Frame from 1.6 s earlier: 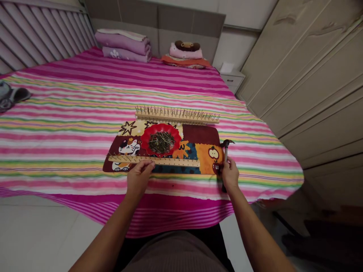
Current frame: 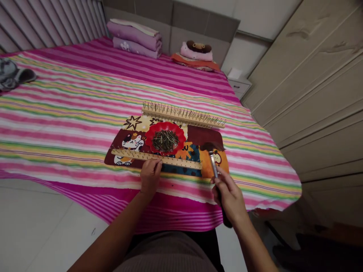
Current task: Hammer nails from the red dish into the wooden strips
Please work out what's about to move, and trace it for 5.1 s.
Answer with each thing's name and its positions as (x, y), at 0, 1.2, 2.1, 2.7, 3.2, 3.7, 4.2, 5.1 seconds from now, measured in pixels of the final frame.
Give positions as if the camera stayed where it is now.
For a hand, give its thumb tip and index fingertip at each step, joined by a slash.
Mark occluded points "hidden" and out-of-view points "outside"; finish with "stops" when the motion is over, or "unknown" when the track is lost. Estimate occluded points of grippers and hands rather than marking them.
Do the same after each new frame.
claw hammer: (217, 178) (220, 156) (228, 165) stops
metal nail: hidden hidden hidden (161, 130) (148, 167) (142, 167) (157, 169) (166, 161)
left hand: (160, 162)/(161, 162) (160, 163)/(162, 162) (158, 138)/(158, 139) (163, 131)/(160, 131) (147, 167)/(142, 167) (138, 170)/(138, 172) (159, 173)/(156, 174) (165, 162)/(165, 163)
right hand: (216, 179)/(214, 167) (220, 161)/(221, 151) (227, 167)/(228, 160) stops

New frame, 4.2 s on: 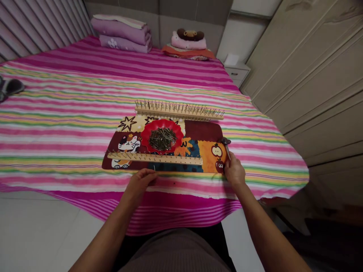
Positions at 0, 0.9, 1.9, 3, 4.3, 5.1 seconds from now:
claw hammer: (229, 157) (229, 157) (186, 188) hidden (229, 155) (229, 155)
metal nail: (155, 170) (164, 161) (164, 161) (163, 161) hidden hidden
left hand: (158, 174)/(155, 175) (164, 162)/(164, 162) (163, 163)/(166, 163) (165, 163)/(166, 163) (164, 133)/(162, 134) (164, 131)/(163, 132)
right hand: (227, 160)/(228, 152) (227, 160)/(229, 152) (187, 190)/(181, 177) unknown

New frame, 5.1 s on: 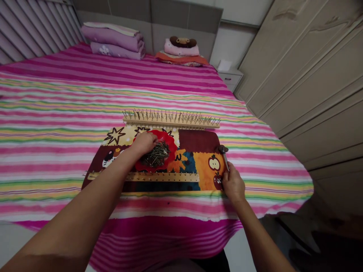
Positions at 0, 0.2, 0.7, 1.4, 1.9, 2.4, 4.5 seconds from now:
metal nail: hidden hidden hidden hidden (135, 155) (147, 188) (162, 178)
left hand: (156, 143)/(155, 144) (157, 144)/(157, 143) (153, 146)/(150, 150) (159, 145)/(159, 144) (140, 161)/(137, 157) (149, 190)/(146, 185) (162, 183)/(163, 181)

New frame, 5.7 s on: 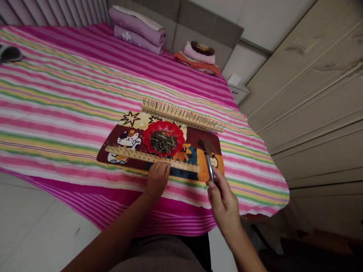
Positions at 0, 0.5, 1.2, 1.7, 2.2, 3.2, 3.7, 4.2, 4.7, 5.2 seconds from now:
claw hammer: (212, 178) (223, 166) stops
left hand: (169, 166)/(170, 166) (157, 158)/(160, 155) (158, 142)/(160, 137) (167, 132)/(169, 130) (161, 133)/(161, 134) (145, 138)/(144, 139) (147, 140)/(146, 141) (171, 147)/(172, 136) (156, 131)/(159, 130) (151, 128)/(154, 128)
right hand: (210, 183)/(210, 168) (222, 170)/(223, 164) stops

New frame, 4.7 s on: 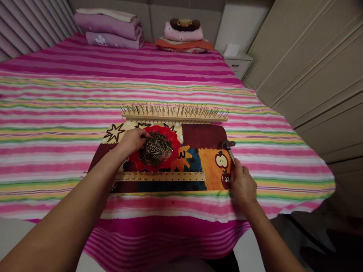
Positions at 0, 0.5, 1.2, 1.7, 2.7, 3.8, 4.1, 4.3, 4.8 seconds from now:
metal nail: hidden hidden hidden hidden hidden (148, 141) (143, 159) (140, 171) (164, 184)
left hand: (143, 141)/(149, 138) (135, 141)/(141, 138) (162, 150)/(166, 148) (144, 148)/(147, 149) (154, 152)/(155, 152) (150, 140)/(147, 141) (144, 164)/(143, 160) (140, 171)/(138, 167) (167, 190)/(163, 188)

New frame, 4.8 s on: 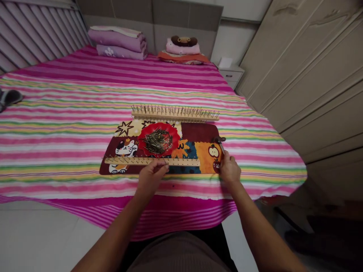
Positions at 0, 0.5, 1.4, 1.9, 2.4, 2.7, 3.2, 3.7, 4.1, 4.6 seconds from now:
claw hammer: (224, 154) (225, 154) (222, 177) (198, 182) (216, 160) (223, 155) stops
left hand: (170, 166)/(167, 167) (172, 166)/(173, 165) (173, 165)/(174, 165) (173, 165)/(175, 166) (173, 165)/(175, 166) (166, 164)/(168, 161) (166, 136)/(165, 139) (168, 137)/(165, 138) (163, 142)/(164, 140) (158, 138)/(158, 138)
right hand: (219, 160)/(225, 151) (223, 159)/(225, 151) (220, 178)/(217, 165) (199, 188)/(193, 171) (215, 164)/(213, 152) (223, 157)/(222, 149) stops

